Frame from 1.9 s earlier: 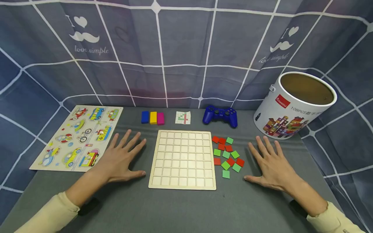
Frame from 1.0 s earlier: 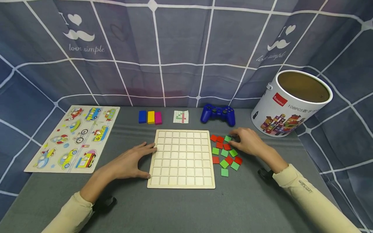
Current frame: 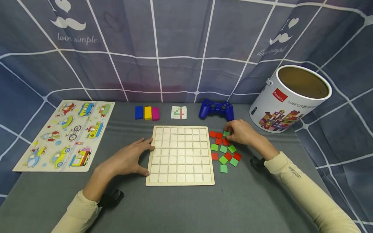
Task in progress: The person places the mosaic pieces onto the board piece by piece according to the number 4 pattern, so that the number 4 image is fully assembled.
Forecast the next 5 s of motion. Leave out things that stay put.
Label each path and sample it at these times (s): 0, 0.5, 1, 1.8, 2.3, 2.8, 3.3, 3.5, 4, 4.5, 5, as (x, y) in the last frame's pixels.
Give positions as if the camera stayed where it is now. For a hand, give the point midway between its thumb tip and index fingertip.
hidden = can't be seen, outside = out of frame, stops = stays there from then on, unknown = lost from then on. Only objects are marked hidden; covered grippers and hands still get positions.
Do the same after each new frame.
green square mosaic tile: (226, 134) (221, 129) (206, 129) (188, 130) stops
right hand: (226, 136) (220, 131) (205, 132) (188, 133) (187, 134) (196, 130) (211, 138) (212, 144) (211, 149) (223, 141) (225, 149)

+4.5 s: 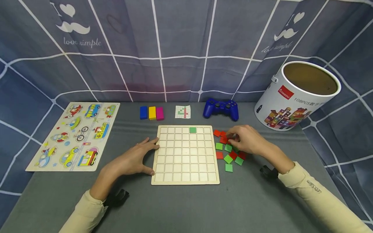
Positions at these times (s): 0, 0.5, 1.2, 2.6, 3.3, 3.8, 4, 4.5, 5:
green square mosaic tile: (228, 148) (228, 148) (227, 145) (189, 136) (185, 136) stops
right hand: (227, 140) (229, 148) (226, 148) (187, 139) (183, 140) (197, 134) (204, 138) (214, 148) (217, 150)

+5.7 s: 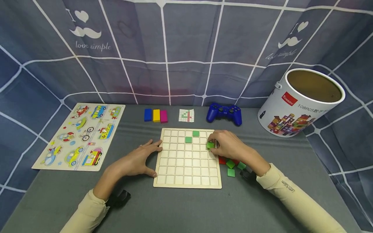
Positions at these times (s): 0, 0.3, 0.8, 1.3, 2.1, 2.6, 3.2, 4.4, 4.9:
bright green square mosaic tile: (210, 146) (201, 142) (190, 144) (182, 146) stops
bright green square mosaic tile: (230, 164) (230, 164) (230, 164) (230, 164) (230, 164) (230, 164) (230, 163) (212, 157) (196, 156)
right hand: (209, 147) (200, 144) (188, 147) (181, 149) (188, 148) (211, 153) (229, 163) (212, 160) (196, 159)

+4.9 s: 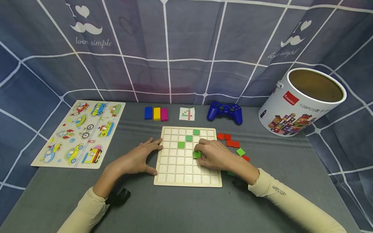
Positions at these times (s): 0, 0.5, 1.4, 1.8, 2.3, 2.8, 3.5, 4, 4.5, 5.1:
bright green square mosaic tile: (196, 155) (183, 154) (173, 152) stops
right hand: (197, 158) (183, 157) (173, 155) (173, 155) (190, 152) (213, 154) (232, 160) (235, 163) (229, 176) (224, 173)

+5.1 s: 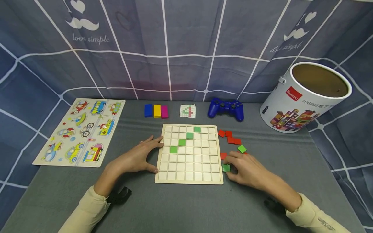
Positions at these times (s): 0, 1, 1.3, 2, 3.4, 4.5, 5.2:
green square mosaic tile: (226, 168) (183, 159) (176, 158) (173, 157) stops
bright green square mosaic tile: (242, 149) (242, 149) (242, 149) (242, 149) hidden (243, 148) (225, 148)
right hand: (225, 171) (182, 162) (174, 160) (171, 160) (220, 156) (242, 150) (223, 151)

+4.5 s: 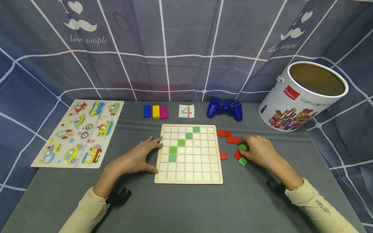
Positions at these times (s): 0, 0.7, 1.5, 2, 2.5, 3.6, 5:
bright green square mosaic tile: (242, 148) (224, 148) (198, 153) (186, 156) (180, 157) stops
right hand: (241, 149) (222, 150) (195, 157) (183, 160) (178, 162) (240, 169) (239, 165)

